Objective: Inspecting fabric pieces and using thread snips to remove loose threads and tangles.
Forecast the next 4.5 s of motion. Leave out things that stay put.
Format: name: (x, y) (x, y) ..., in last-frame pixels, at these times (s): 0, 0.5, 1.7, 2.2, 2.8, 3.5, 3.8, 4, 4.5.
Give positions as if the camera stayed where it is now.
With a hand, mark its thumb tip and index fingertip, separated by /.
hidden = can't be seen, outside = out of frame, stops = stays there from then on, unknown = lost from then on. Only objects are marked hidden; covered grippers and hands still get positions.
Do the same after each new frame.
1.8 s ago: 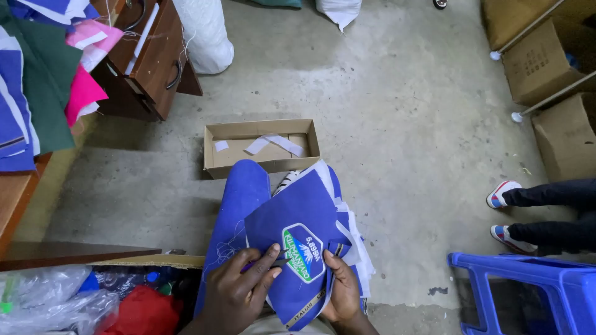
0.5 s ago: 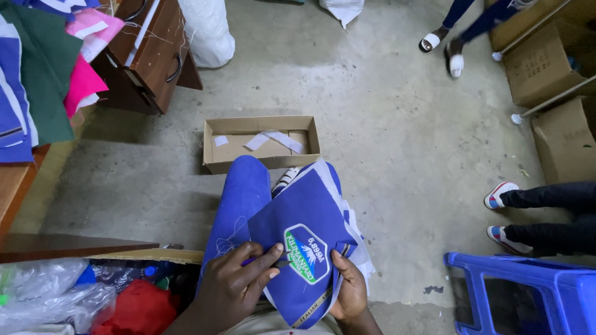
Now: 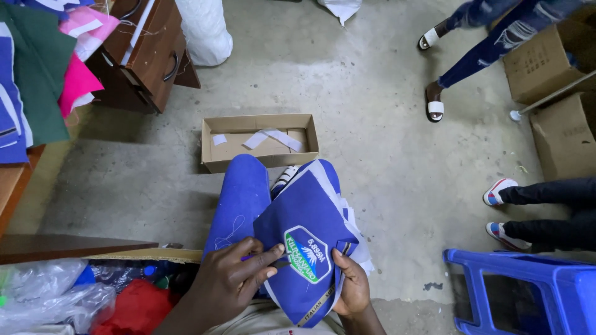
blue fabric piece with Kilimanjaro logo: (305, 250) (303, 247) (302, 249) (294, 250) (291, 253) (294, 251) (293, 254) (292, 256) (290, 257)
purple thread snips: (280, 263) (281, 262) (279, 253) (290, 262) (281, 259) (292, 269) stops
left hand: (271, 268)/(279, 253) (281, 269)/(281, 246) (277, 262)/(276, 239) (285, 271)/(289, 246) (275, 266)/(284, 247) (283, 279)/(290, 259) (275, 278)/(289, 260) (276, 279)/(291, 261) (275, 281)/(285, 260)
right hand: (336, 254)/(315, 238) (336, 251)/(311, 239) (330, 254)/(305, 241) (322, 259)/(308, 245) (323, 256)/(311, 241) (323, 253)/(317, 234) (317, 253)/(310, 232) (314, 255)/(309, 229) (315, 254)/(314, 224)

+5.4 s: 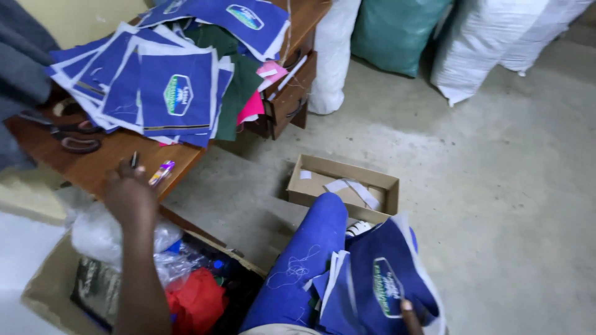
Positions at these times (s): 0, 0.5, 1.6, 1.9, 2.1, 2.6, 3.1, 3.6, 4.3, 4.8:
blue fabric piece with Kilimanjaro logo: (355, 281) (368, 273) (352, 280) (352, 283) (352, 282) (353, 282) (353, 281) (350, 280) stops
purple lighter: (162, 173) hidden (328, 284) (327, 286) (328, 287) hidden hidden hidden hidden hidden
left hand: (139, 170)/(126, 164) (116, 190)/(118, 190) (327, 272)/(324, 297) (330, 273)/(324, 300) (332, 275)/(326, 300) (338, 281)/(327, 305) (342, 291)/(331, 311) (333, 270)/(323, 290) (329, 260)/(316, 282) (329, 257)/(316, 280)

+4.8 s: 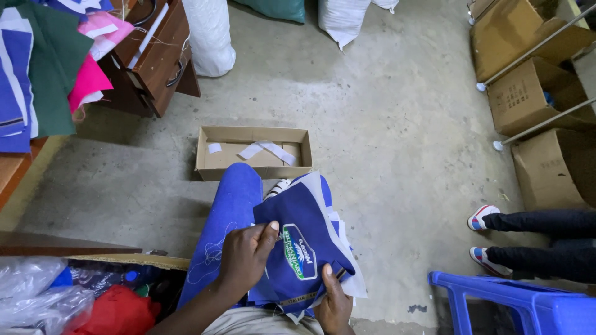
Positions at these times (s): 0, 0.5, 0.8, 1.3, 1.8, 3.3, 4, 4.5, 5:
blue fabric piece with Kilimanjaro logo: (301, 247) (297, 245) (297, 244) (299, 252) (296, 261) stops
purple lighter: hidden hidden hidden hidden (250, 236) (285, 258) (256, 253) (261, 254) (277, 273)
left hand: (275, 226)/(266, 252) (285, 237)/(275, 261) (289, 241)/(279, 266) (282, 262)/(284, 273) (265, 259)/(251, 238) (290, 299)/(285, 243) (273, 268)/(269, 241) (270, 268)/(272, 246) (282, 293)/(279, 260)
right hand: (329, 270)/(327, 252) (317, 269)/(317, 245) (316, 267)/(315, 246) (325, 252)/(326, 244) (327, 247)/(342, 222) (297, 293)/(314, 228) (308, 290)/(329, 230) (312, 289)/(316, 241) (315, 289)/(311, 238)

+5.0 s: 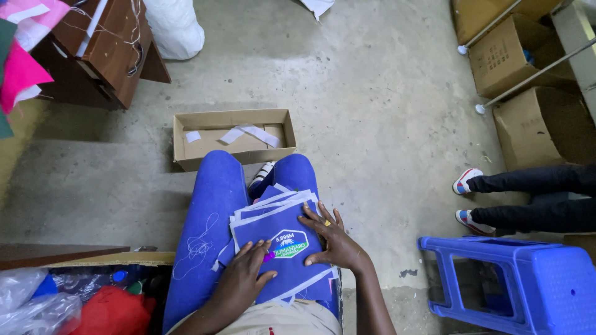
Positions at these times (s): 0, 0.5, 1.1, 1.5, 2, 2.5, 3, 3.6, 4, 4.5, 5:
blue fabric piece with Kilimanjaro logo: (286, 248) (283, 246) (282, 245) (283, 243) (283, 242) (282, 240) (279, 230) (281, 231) (279, 231) (281, 235) (279, 240)
purple lighter: (267, 258) (246, 245) (225, 223) (234, 232) (220, 231) (227, 219) (219, 209) (228, 208) (221, 207) (270, 231) (272, 231)
left hand: (273, 276)/(268, 244) (256, 258)/(246, 236) (238, 235)/(227, 222) (243, 247)/(234, 233) (238, 247)/(221, 238) (243, 237)/(229, 218) (239, 216)/(230, 213) (240, 226)/(230, 207) (225, 214)/(222, 211) (270, 229)/(262, 247) (269, 231)/(259, 248)
right hand: (305, 270)/(298, 220) (310, 236)/(318, 203) (321, 225)/(327, 223) (316, 225)/(324, 220) (312, 224)/(326, 215) (316, 236)/(332, 226) (313, 231)/(329, 222) (313, 230)/(333, 221) (314, 231)/(334, 221) (311, 227)/(321, 222) (306, 236)/(311, 236)

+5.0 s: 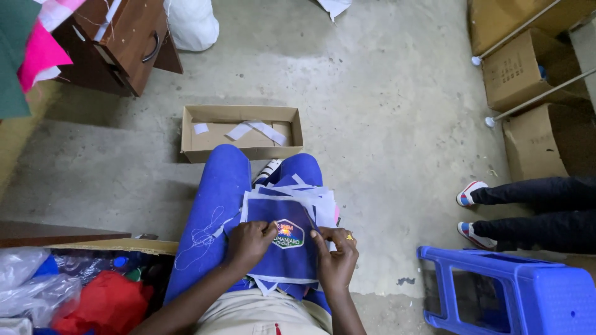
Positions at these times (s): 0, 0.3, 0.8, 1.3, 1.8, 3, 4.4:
blue fabric piece with Kilimanjaro logo: (284, 236) (284, 236) (284, 237) (296, 234) (284, 234) hidden hidden
blue fabric piece with Kilimanjaro logo: outside outside outside outside outside (306, 206) (280, 235)
purple thread snips: hidden hidden hidden outside outside hidden (263, 243)
purple lighter: (277, 228) (277, 227) (276, 231) (211, 202) outside (228, 292) hidden
left hand: (274, 227)/(263, 244) (275, 227)/(262, 247) (274, 232)/(263, 249) (226, 209)/(225, 199) outside (224, 296)/(234, 277) (257, 259)/(263, 226)
right hand: (312, 235)/(316, 235) (312, 233)/(317, 233) (314, 233)/(318, 234) (326, 227)/(335, 220) (309, 223)/(315, 221) (324, 227)/(330, 214) (316, 250)/(298, 238)

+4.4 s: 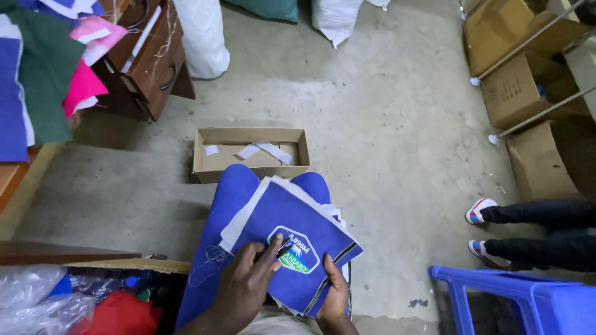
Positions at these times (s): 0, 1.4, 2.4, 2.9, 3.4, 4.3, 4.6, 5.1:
blue fabric piece with Kilimanjaro logo: (293, 247) (291, 252) (285, 265) (297, 249) (294, 225) (290, 227) (295, 227) (295, 234)
purple thread snips: (281, 251) (275, 255) (246, 262) (133, 204) (290, 260) (289, 263) (283, 259) (283, 261)
left hand: (275, 268)/(280, 236) (272, 263)/(279, 245) (261, 266)/(276, 262) (134, 221)/(121, 200) (285, 274)/(285, 246) (286, 273)/(284, 252) (278, 272)/(275, 249) (277, 272)/(279, 251)
right hand: (331, 260)/(312, 248) (327, 258)/(303, 251) (322, 264)/(308, 254) (336, 259)/(321, 246) (325, 247)/(313, 239) (320, 250)/(300, 256) (324, 254)/(312, 241) (324, 256)/(312, 239)

